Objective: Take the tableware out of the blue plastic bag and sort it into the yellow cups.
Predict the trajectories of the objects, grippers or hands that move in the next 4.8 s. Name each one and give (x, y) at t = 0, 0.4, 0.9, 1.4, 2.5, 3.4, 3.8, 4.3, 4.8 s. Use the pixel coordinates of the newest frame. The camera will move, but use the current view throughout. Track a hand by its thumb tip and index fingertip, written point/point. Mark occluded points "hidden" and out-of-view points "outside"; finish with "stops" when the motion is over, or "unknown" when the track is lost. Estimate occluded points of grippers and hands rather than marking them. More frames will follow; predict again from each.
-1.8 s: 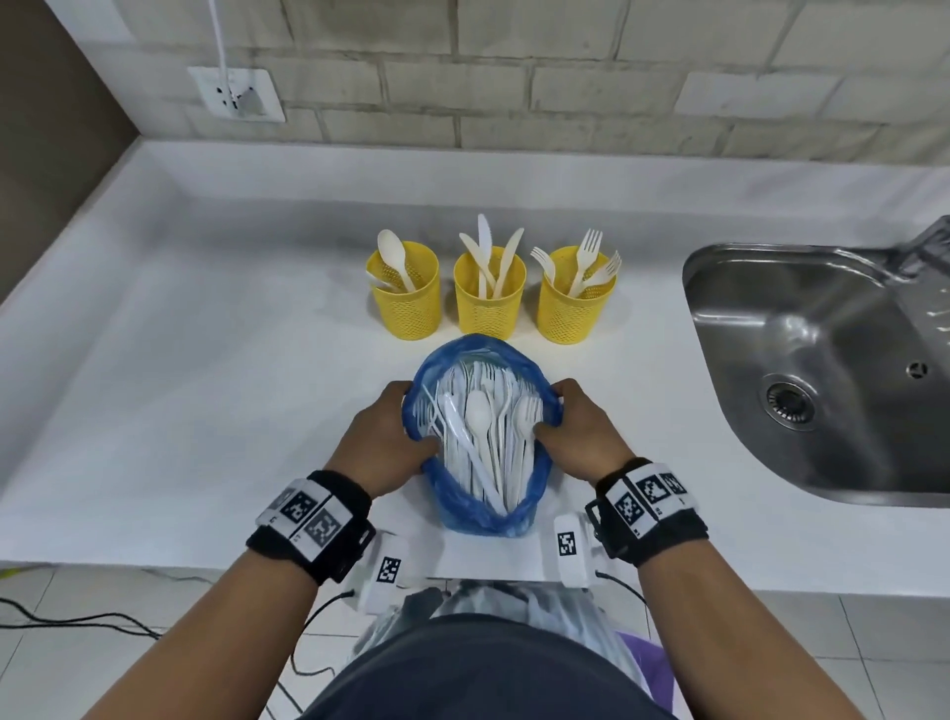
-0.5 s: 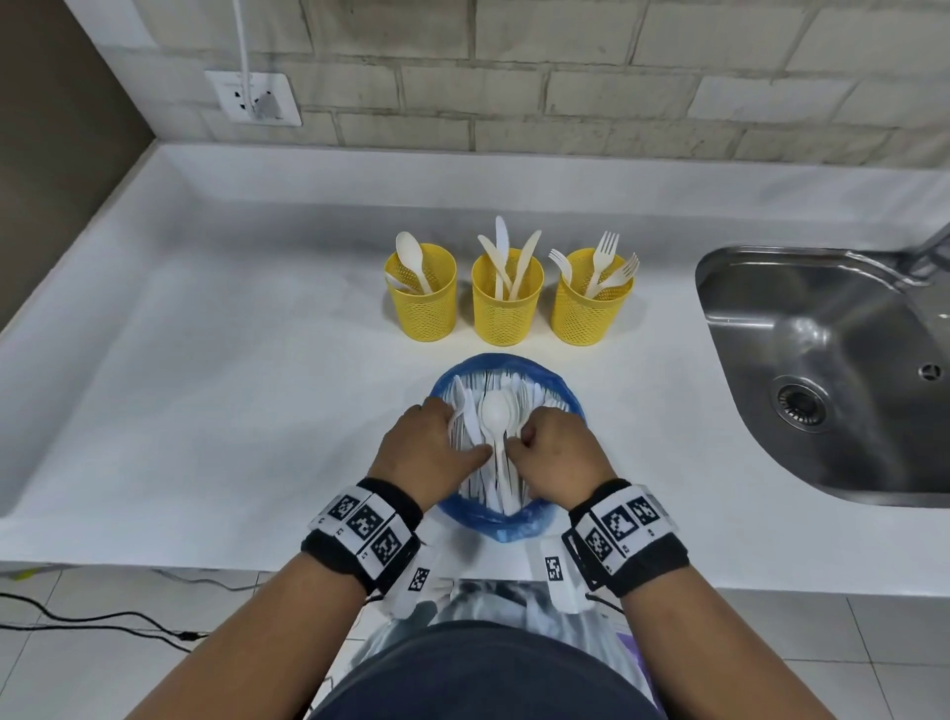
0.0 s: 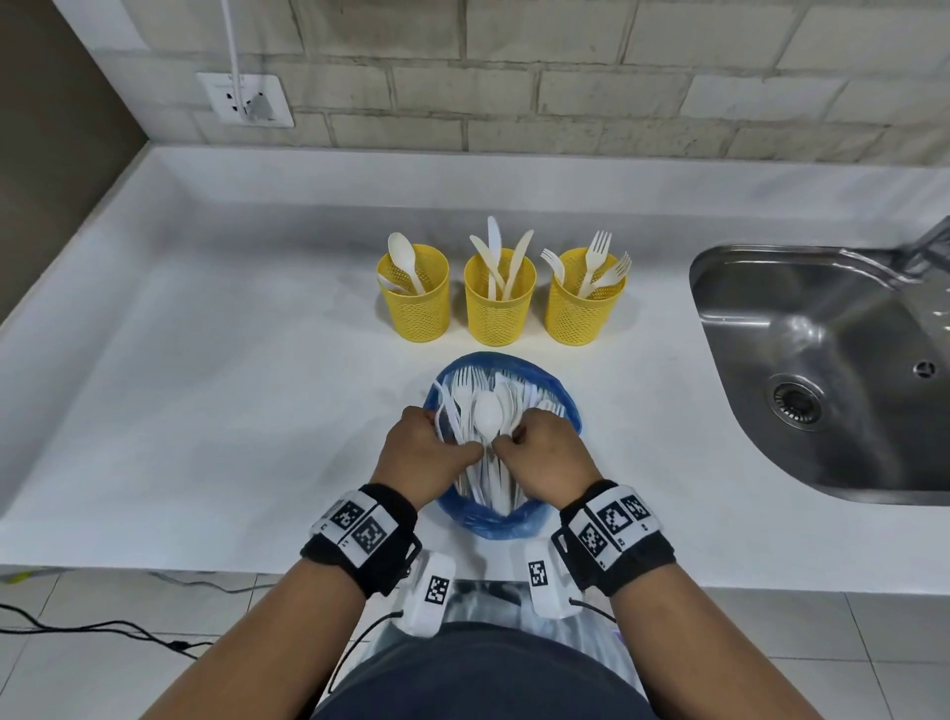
bunch of mixed white plastic cutlery: (481, 426) (479, 420) (476, 419) (473, 418) (451, 411) (450, 418) (449, 419) (462, 421) (477, 420)
left hand: (479, 448)/(448, 434) (472, 444)/(453, 432) (476, 437)/(481, 422) (492, 460)/(502, 426) (465, 438)/(452, 399) (459, 441)/(443, 406) (465, 439)/(441, 408) (482, 443)/(454, 406) (474, 438)/(479, 395)
right hand: (503, 436)/(520, 450) (493, 440)/(510, 446) (493, 430)/(518, 443) (503, 432)/(486, 427) (480, 407)/(527, 383) (547, 457)/(558, 476) (537, 441)/(550, 453) (530, 437)/(556, 461) (528, 423)/(556, 436)

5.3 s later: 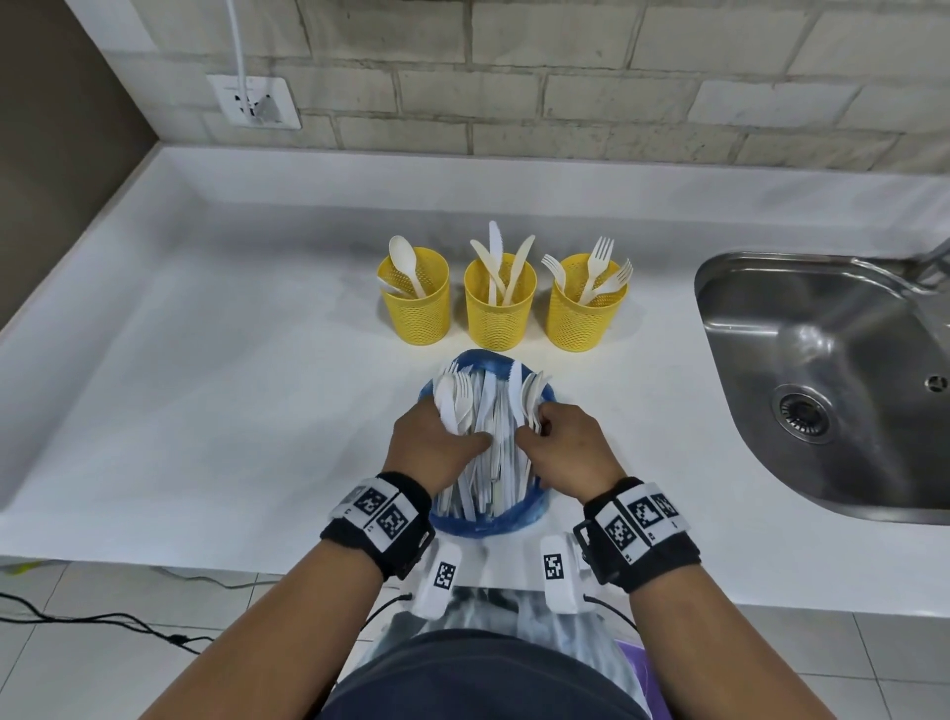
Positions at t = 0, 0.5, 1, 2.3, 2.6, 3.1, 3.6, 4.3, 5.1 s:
bunch of mixed white plastic cutlery: (478, 423) (477, 419) (480, 415) (502, 410) (509, 398) (517, 397) (514, 347) (537, 336) (513, 310)
left hand: (488, 432)/(469, 407) (469, 428)/(460, 443) (489, 435)/(498, 426) (527, 437)/(523, 397) (536, 420)/(518, 374) (553, 409)/(536, 361) (557, 354)/(543, 325) (595, 353)/(590, 331) (572, 326)/(576, 295)
right hand: (524, 430)/(547, 445) (519, 431)/(548, 443) (497, 421)/(498, 434) (526, 415)/(523, 407) (522, 372)/(533, 297) (511, 347)/(505, 307) (510, 449)/(507, 355) (525, 383)/(519, 359) (521, 417)/(490, 358)

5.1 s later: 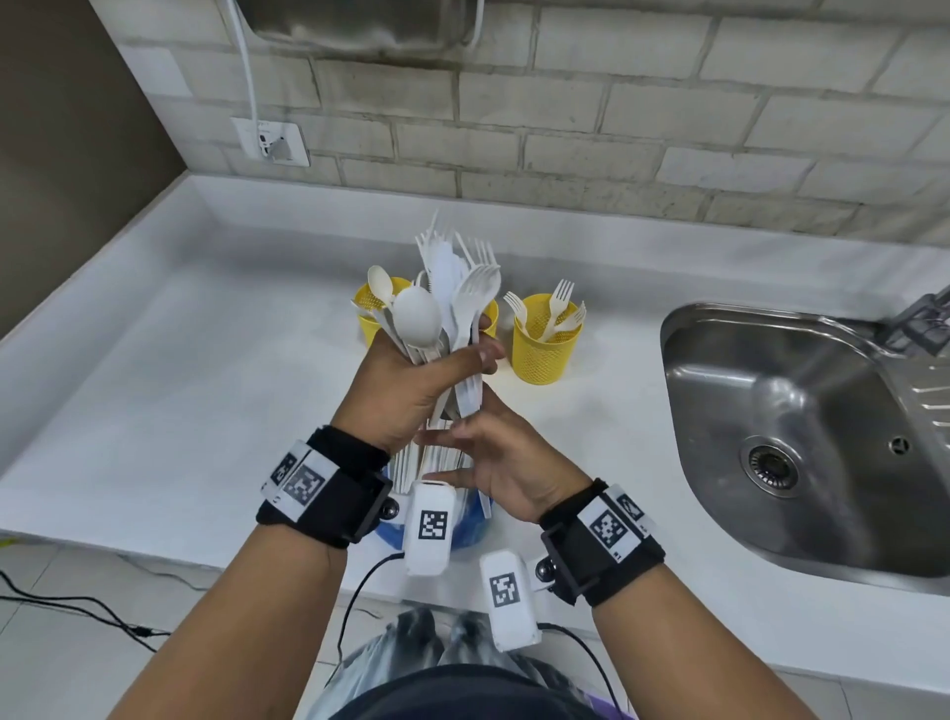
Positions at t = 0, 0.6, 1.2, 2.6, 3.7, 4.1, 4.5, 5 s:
bunch of mixed white plastic cutlery: (441, 337) (447, 362) (454, 368) (381, 333) (283, 299) (334, 363) (320, 361) (336, 342)
white plastic knife: hidden hidden hidden hidden (461, 367) (415, 444) (442, 402) (383, 350)
white plastic knife: hidden hidden hidden (424, 488) (424, 488) (432, 503) (444, 462) (386, 356)
left hand: (488, 354)/(489, 327) (504, 374)/(491, 349) (507, 386)/(498, 372) (428, 344)/(415, 333) (341, 295)/(335, 315) (376, 373)/(359, 399) (363, 365)/(361, 386) (371, 333)/(389, 339)
right hand: (441, 433)/(430, 380) (460, 439)/(446, 364) (475, 443)/(445, 381) (451, 291)/(447, 281) (468, 356)/(468, 358) (413, 480)/(436, 474) (437, 421)/(443, 434) (393, 358)/(394, 349)

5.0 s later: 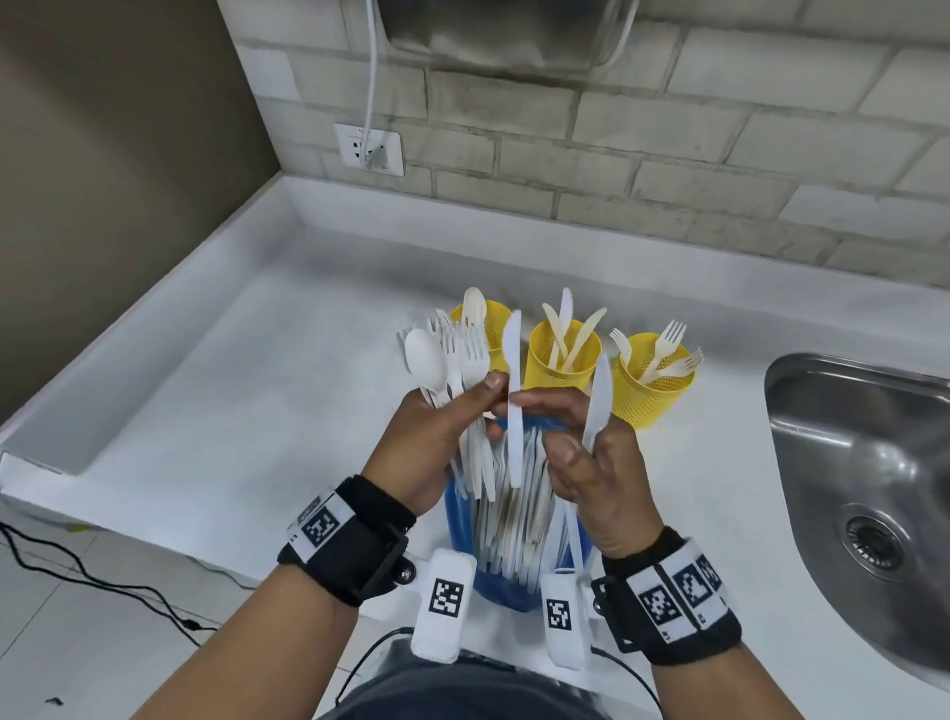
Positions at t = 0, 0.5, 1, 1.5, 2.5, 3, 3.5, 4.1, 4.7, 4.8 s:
bunch of mixed white plastic cutlery: (454, 379) (477, 353) (501, 358) (501, 363) (492, 374) (486, 368) (473, 349) (484, 354) (488, 362) (488, 363)
white plastic knife: (514, 396) (512, 360) hidden hidden hidden hidden hidden hidden hidden hidden
white plastic knife: (586, 438) (598, 351) (554, 333) hidden hidden hidden hidden hidden hidden hidden
bunch of white plastic forks: hidden hidden hidden hidden (520, 309) (698, 199) (532, 341) (564, 321) (574, 316) (577, 316)
left hand: (498, 375)/(505, 378) (520, 368)/(519, 351) (537, 375)/(539, 336) (526, 380)/(523, 350) (519, 395)/(527, 399) (512, 384)/(520, 388) (498, 362)/(506, 347) (519, 371)/(521, 355) (518, 374)/(516, 364) (518, 376)/(514, 366)
right hand: (556, 423)/(523, 396) (590, 364)/(568, 371) (546, 352)/(540, 329) (532, 365)/(524, 338) (522, 295)/(526, 296) (716, 156)/(710, 164) (491, 347)/(514, 360) (540, 311)/(551, 335) (532, 308)/(536, 324) (530, 304)/(535, 320)

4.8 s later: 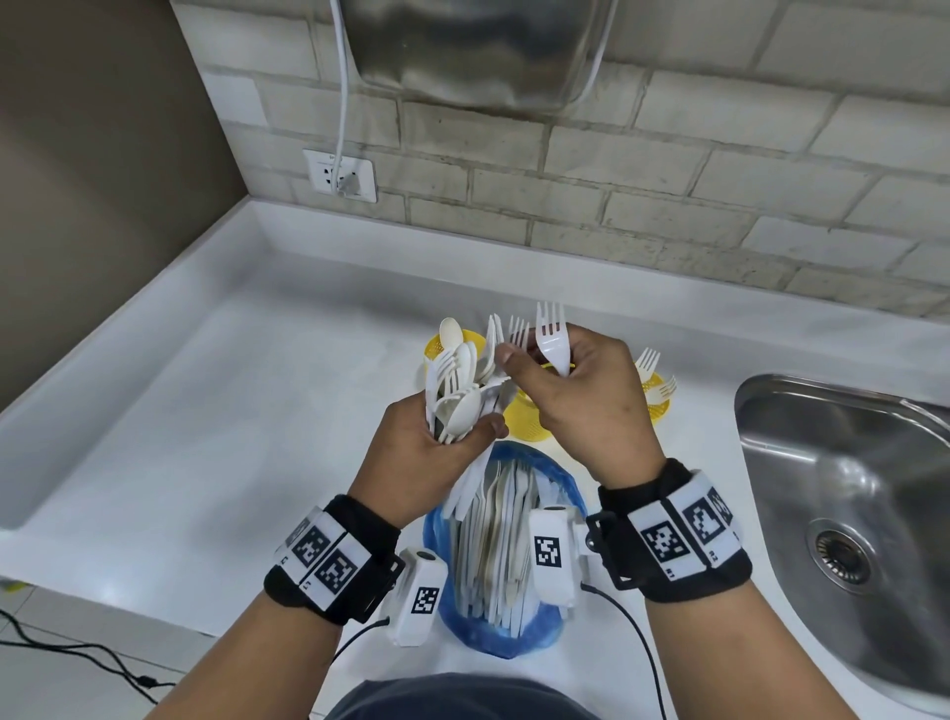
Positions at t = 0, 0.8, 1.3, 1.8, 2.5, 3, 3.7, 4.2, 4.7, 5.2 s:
bunch of mixed white plastic cutlery: (466, 402) (473, 407) (477, 408) (470, 407) (460, 420) (441, 445) (478, 434) (507, 432) (524, 429) (550, 440)
bunch of white plastic forks: (555, 355) (553, 350) (564, 338) (622, 333) (649, 333) (552, 385) (590, 356) (714, 339) (717, 332) (666, 370)
left hand: (497, 415)/(492, 404) (510, 426)/(498, 415) (505, 426)/(495, 416) (497, 416)/(506, 429) (485, 431)/(495, 441) (475, 454)/(479, 462) (511, 449)/(508, 448) (541, 440)/(554, 443) (564, 445)/(570, 454) (593, 464)/(601, 474)
right hand: (508, 343)/(513, 359) (523, 339)/(533, 368) (539, 326)/(550, 350) (618, 303)/(617, 301) (593, 305)/(581, 346) (501, 398)/(497, 400) (539, 366)/(551, 391) (697, 309)/(679, 319) (633, 344)/(637, 356) (616, 381)/(605, 375)

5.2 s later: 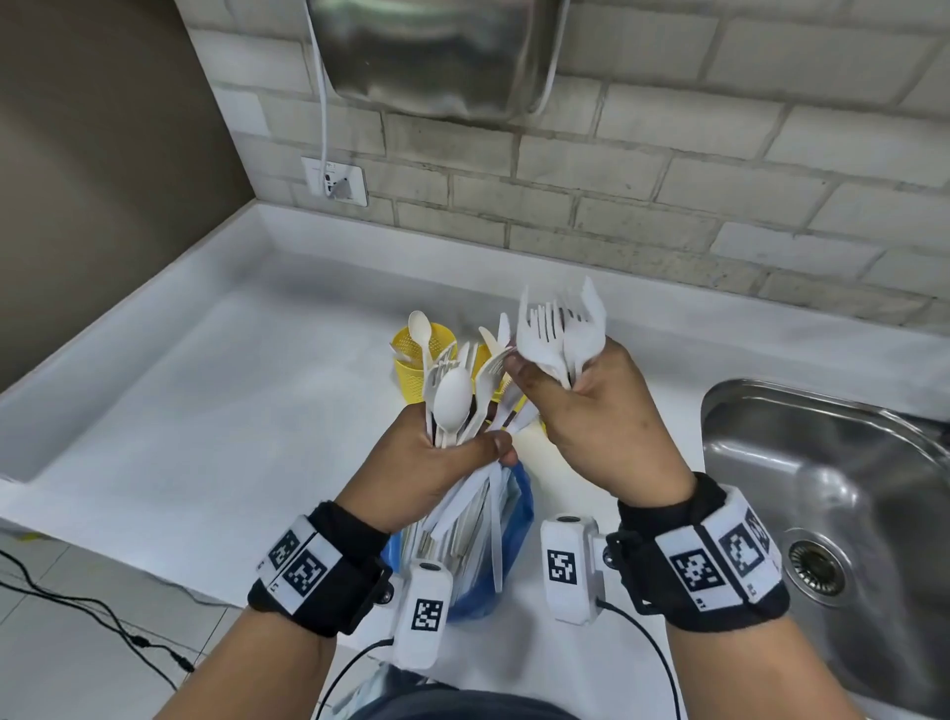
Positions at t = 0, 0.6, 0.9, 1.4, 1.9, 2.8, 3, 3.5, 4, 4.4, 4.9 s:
bunch of mixed white plastic cutlery: (462, 411) (479, 413) (481, 406) (499, 406) (507, 412) (512, 414) (512, 414) (524, 416) (513, 415) (502, 408) (501, 427)
bunch of white plastic forks: (561, 349) (563, 379) (585, 360) (607, 344) (696, 321) (657, 329) (625, 334) (725, 313) (765, 310) (638, 290) (552, 364)
left hand: (500, 435)/(505, 443) (513, 446)/(527, 448) (516, 440)/(527, 435) (528, 437)/(539, 447) (534, 435)/(546, 458) (525, 442)/(538, 460) (530, 437)/(542, 456) (542, 435)/(553, 455) (536, 426)/(547, 443) (521, 428)/(530, 453) (513, 444)/(516, 470)
right hand: (516, 358)/(508, 353) (515, 385)/(516, 394) (535, 364)/(536, 387) (550, 339)/(546, 375) (677, 280)/(647, 303) (577, 332)/(579, 339) (552, 364)/(574, 361) (695, 268)/(657, 291) (734, 261)/(726, 288) (569, 318)/(572, 308) (530, 382)/(548, 401)

